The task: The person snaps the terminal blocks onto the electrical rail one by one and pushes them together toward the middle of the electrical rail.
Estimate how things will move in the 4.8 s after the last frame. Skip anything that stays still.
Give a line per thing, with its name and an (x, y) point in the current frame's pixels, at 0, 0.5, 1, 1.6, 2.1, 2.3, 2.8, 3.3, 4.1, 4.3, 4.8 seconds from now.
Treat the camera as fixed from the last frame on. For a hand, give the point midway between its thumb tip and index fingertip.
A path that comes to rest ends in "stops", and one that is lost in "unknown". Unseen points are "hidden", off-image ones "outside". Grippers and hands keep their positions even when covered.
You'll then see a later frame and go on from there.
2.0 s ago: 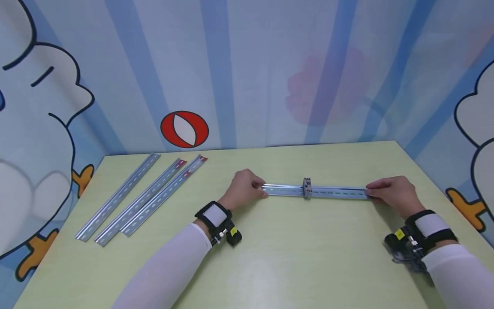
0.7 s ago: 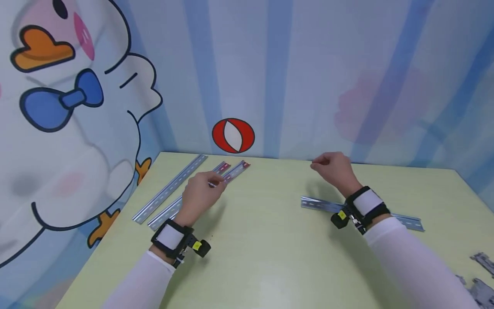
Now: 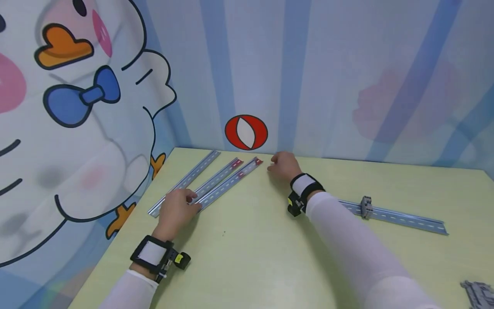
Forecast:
slotted metal DIN rail: (222, 189) (223, 188) (227, 191) (233, 191) (250, 186) (270, 194) (311, 237) (322, 270) stops
left hand: (203, 197) (201, 203) (205, 204) (204, 207) (217, 195) (229, 197) (259, 226) (264, 254) (265, 256) (271, 256) (278, 278)
right hand: (268, 163) (256, 163) (262, 168) (271, 165) (298, 167) (319, 180) (367, 231) (372, 271) (370, 275) (386, 264) (472, 284)

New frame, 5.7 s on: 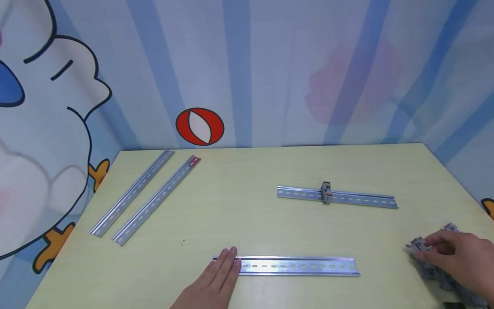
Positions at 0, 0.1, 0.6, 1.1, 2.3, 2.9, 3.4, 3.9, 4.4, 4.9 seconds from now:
gray terminal block: (421, 246) (412, 243) (382, 246) (353, 263) (340, 262) (317, 259) (316, 262) (316, 262) (298, 264) (283, 264)
left hand: (243, 279) (243, 279) (243, 279) (243, 280) (244, 278) (244, 268) (244, 270) stops
right hand: (406, 244) (398, 241) (369, 241) (347, 259) (333, 257) (310, 253) (310, 250) (305, 245) (292, 249) (278, 249)

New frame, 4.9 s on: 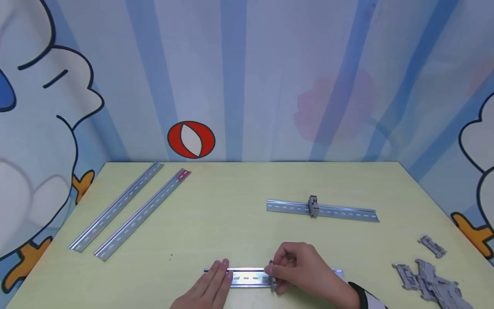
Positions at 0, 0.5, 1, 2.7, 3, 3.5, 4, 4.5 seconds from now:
gray terminal block: (432, 246) (432, 246) (432, 246) (429, 244) (420, 238) (405, 237) (369, 251) (343, 271)
right hand: (267, 261) (264, 259) (301, 237) (422, 243) (409, 236) (390, 234) (356, 242) (334, 261)

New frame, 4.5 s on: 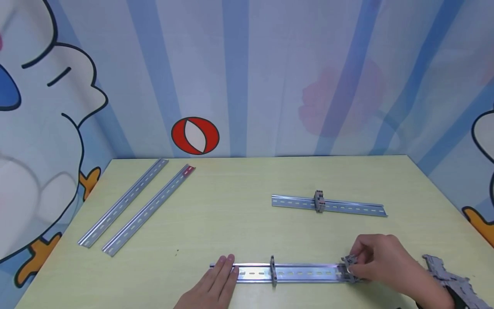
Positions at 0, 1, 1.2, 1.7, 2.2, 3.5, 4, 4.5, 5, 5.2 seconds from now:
gray terminal block: (350, 268) (346, 269) (346, 269) (329, 270) (310, 270) (277, 270) stops
right hand: (341, 257) (336, 257) (335, 257) (317, 256) (302, 257) (282, 273) (286, 267) (324, 237) (396, 239) (421, 248)

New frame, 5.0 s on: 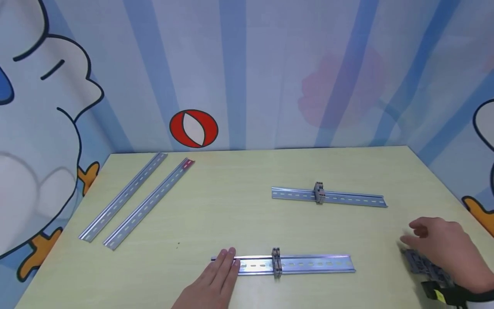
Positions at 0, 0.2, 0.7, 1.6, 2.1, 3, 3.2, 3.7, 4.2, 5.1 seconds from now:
gray terminal block: (435, 255) (435, 255) (428, 251) (421, 230) (416, 223) (370, 235) (355, 247) (345, 259) stops
right hand: (395, 230) (421, 239) (413, 232) (409, 225) (404, 219) (356, 227) (344, 239) (337, 250) stops

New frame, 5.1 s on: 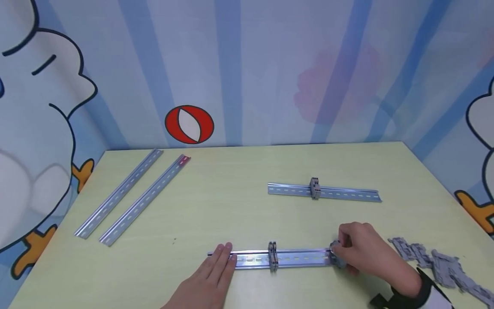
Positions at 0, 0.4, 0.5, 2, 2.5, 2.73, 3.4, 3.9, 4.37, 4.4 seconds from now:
gray terminal block: (337, 254) (336, 253) (336, 253) (335, 255) (329, 254) (322, 255) (309, 254) (299, 255) (291, 255) (290, 255)
right hand: (331, 243) (330, 243) (330, 242) (322, 239) (318, 239) (313, 238) (302, 240) (294, 240) (287, 242) (287, 242)

